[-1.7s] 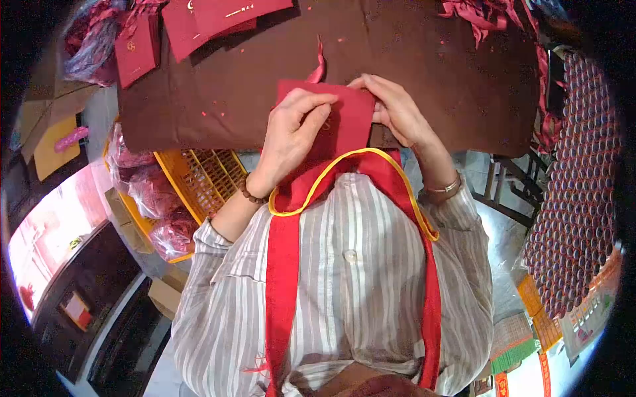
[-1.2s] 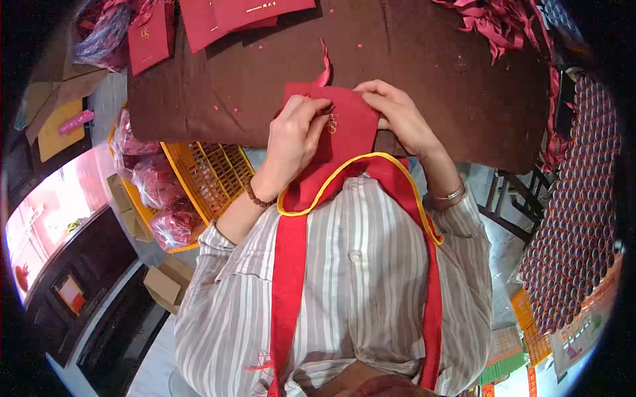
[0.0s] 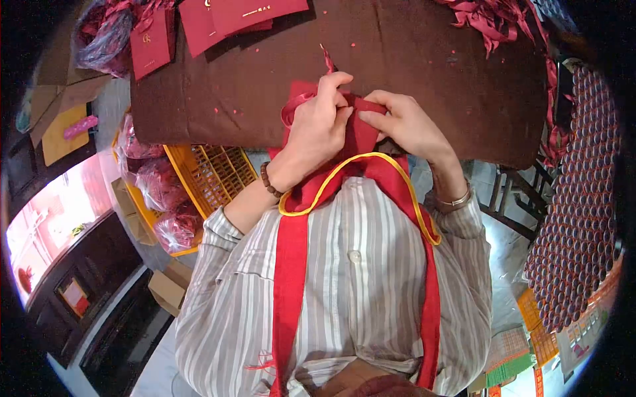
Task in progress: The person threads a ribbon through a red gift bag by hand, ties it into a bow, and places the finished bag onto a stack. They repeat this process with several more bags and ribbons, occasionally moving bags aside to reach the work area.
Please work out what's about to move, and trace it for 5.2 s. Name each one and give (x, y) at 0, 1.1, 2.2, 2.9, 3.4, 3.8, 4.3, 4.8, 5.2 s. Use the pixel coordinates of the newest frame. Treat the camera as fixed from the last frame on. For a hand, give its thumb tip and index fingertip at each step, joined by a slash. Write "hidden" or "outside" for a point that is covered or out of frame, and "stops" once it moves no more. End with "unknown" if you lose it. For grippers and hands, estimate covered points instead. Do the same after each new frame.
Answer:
small red gift bag with gold logo: (353, 134) (345, 137) (333, 141) (335, 144) (317, 147) (308, 153) (301, 149) (305, 133) (310, 136)
pink-red satin ribbon: (292, 105) (284, 104) (307, 77) (304, 76) (298, 137) (303, 137) (296, 138) (319, 103) (320, 102)
left hand: (346, 109)/(345, 79) (340, 106)/(349, 80) (332, 107)/(344, 82) (336, 102)/(341, 87) (318, 104)/(308, 108) (320, 104)/(314, 106) (324, 64)/(320, 68) (327, 16)/(329, 11) (295, 118)/(297, 109)
right hand: (364, 116)/(361, 112) (354, 118)/(346, 95) (348, 123)/(344, 97) (347, 124)/(341, 101) (333, 121)/(336, 102) (333, 119)/(331, 107) (331, 124)/(330, 118) (340, 118)/(339, 110) (336, 114)/(335, 106)

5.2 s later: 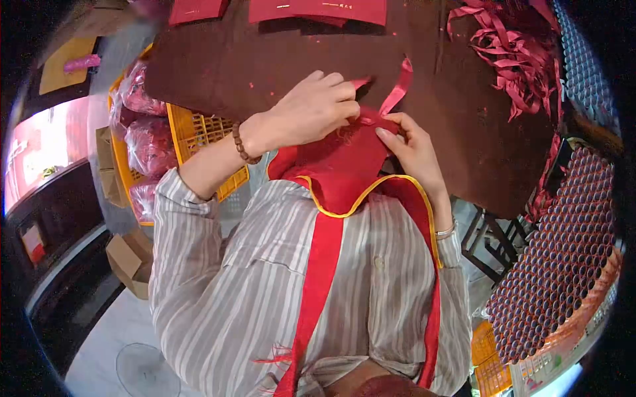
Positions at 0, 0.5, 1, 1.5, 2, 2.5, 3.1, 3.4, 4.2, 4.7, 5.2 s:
small red gift bag with gold logo: (348, 144) (343, 142) (357, 134) (353, 127) (370, 105) (420, 124) (391, 135) (394, 135) (398, 131) stops
pink-red satin ribbon: (373, 116) (361, 111) (368, 105) (368, 102) (392, 74) (430, 62) (402, 84) stops
pink-red satin ribbon: hidden hidden hidden hidden hidden hidden hidden hidden outside (402, 8) (330, 104)
left hand: (342, 122)/(349, 115) (334, 118)/(341, 111) (347, 77)/(335, 77) (335, 53)/(338, 64) (348, 94)/(355, 77) (388, 105)/(392, 67) (365, 125)/(350, 116) (403, 59)/(394, 54) outside outside outside
right hand: (380, 132)/(379, 124) (375, 131)/(375, 120) (394, 125)/(394, 115) (391, 131)/(392, 116) (419, 101)/(436, 70) (454, 136)/(434, 116) (431, 125)/(436, 113) (440, 123)/(446, 113) (458, 121)/(457, 114) (410, 39)/(392, 29) (337, 161)/(326, 154)

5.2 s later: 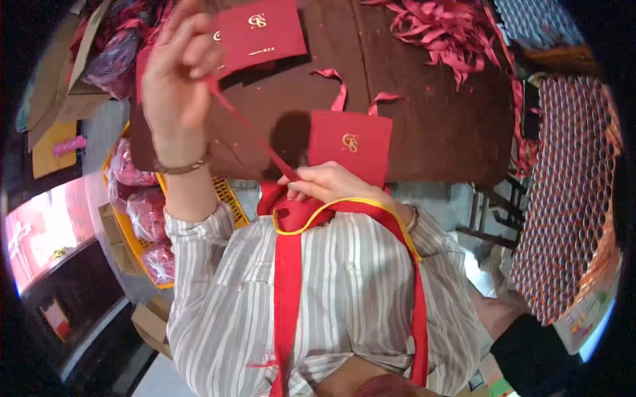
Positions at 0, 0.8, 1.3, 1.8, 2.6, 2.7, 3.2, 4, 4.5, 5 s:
small red gift bag with gold logo: (350, 145) (350, 145) (350, 145) (350, 145) (350, 145) (350, 145) (350, 145) (331, 150) (338, 152) (351, 156)
pink-red satin ribbon: (340, 96) (340, 96) (340, 96) (340, 96) (340, 96) (340, 96) (340, 96) (316, 101) (323, 102) (325, 103)
pink-red satin ribbon: (260, 141) (283, 141) (277, 134) (304, 128) (285, 132) (277, 141) (270, 146) (243, 153) (249, 153) (263, 168)
left hand: (177, 31)/(190, 1) (199, 120)/(196, 116) (198, 121)/(196, 118) (221, 127)/(219, 128) (366, 150)/(369, 129) (360, 150)/(362, 130) (354, 146)/(353, 141) (319, 138)/(318, 137) (327, 144)/(325, 142) (347, 137)/(343, 134)
right hand: (294, 184)/(286, 182) (371, 164)/(365, 153) (371, 154)/(365, 145) (400, 132)/(395, 126) (366, 148)/(351, 142) (368, 146)/(353, 145) (396, 121)/(394, 108) (360, 130)/(358, 120) (358, 118)/(358, 130) (361, 122)/(361, 134)

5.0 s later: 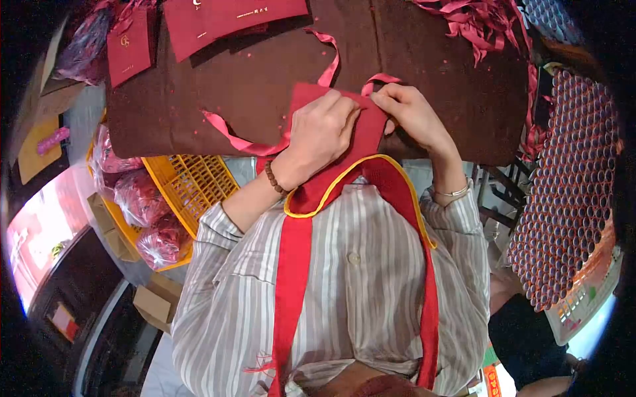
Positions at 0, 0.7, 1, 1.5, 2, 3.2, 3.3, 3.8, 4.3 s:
pink-red satin ribbon: (258, 150) (263, 153) (261, 154) (244, 159) (277, 146) (282, 149) stops
left hand: (357, 113)/(352, 109) (350, 114)/(340, 114) (350, 111)/(341, 106) (355, 113)/(347, 110) (358, 109)/(352, 104) (360, 115)/(356, 114) (362, 118)/(357, 117) (361, 119)/(354, 121) (353, 113)/(348, 112)
right hand: (373, 96)/(371, 109) (372, 119)/(372, 107) (366, 117)/(359, 107) (373, 98)/(361, 105) (383, 99)/(366, 108) (378, 101)/(365, 112) (376, 102)/(365, 114) stops

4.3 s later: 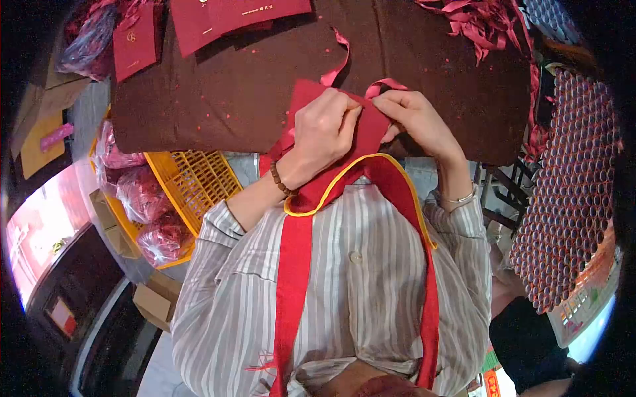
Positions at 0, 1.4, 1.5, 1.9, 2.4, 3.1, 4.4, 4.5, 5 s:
small red gift bag with gold logo: (363, 132) (360, 135) (360, 136) (359, 136) (355, 136) (362, 141) (346, 145) (346, 144) (351, 150)
pink-red satin ribbon: (285, 142) (287, 137) (288, 136) (289, 134) (285, 133) (289, 136) (344, 111) (344, 111) (335, 131)
left hand: (356, 109)/(351, 108) (356, 113)/(352, 112) (354, 114)/(351, 112) (353, 117)/(352, 112) (353, 110)/(349, 107) (352, 125)/(349, 123) (352, 119)/(346, 103) (352, 118)/(346, 102) (361, 123)/(348, 111)
right hand: (377, 101)/(367, 112) (369, 116)/(365, 109) (368, 115)/(364, 110) (368, 116)/(363, 108) (367, 116)/(361, 106) (372, 119)/(367, 109) (369, 120)/(366, 103) (371, 121)/(373, 103) (371, 127)/(373, 115)

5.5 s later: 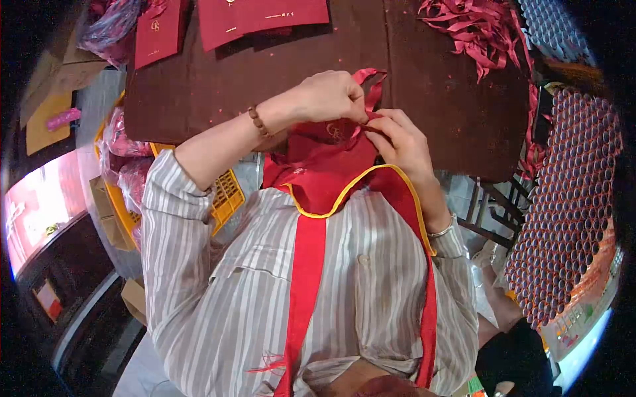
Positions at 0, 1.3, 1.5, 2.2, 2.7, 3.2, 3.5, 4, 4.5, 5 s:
small red gift bag with gold logo: (336, 139) (343, 130) (341, 130) (345, 127) (336, 132) (349, 127) stops
pink-red satin ribbon: (366, 76) (356, 73) (355, 74) (359, 70) (355, 68) (356, 66) (363, 63) stops
pink-red satin ribbon: (333, 151) (339, 138) (328, 142) (312, 121) (307, 119) (307, 104) (307, 105) (304, 94) (321, 149) (326, 145)
left hand: (361, 117)/(352, 116) (327, 147)/(323, 139) (310, 149)/(311, 147) (252, 107)/(259, 88) (259, 116)/(260, 108) (235, 113)/(237, 107) (239, 113)/(244, 103) (239, 84)/(229, 75) (311, 122)/(317, 101) (323, 119)/(327, 111)
right hand: (370, 133)/(372, 122) (380, 125)/(377, 116) (379, 125)/(377, 118) (394, 104)/(395, 83) (342, 102)/(354, 95) (353, 94)/(351, 97) (358, 96)/(352, 91) (359, 98)/(352, 93) (358, 97)/(353, 94) (355, 98)/(350, 103)

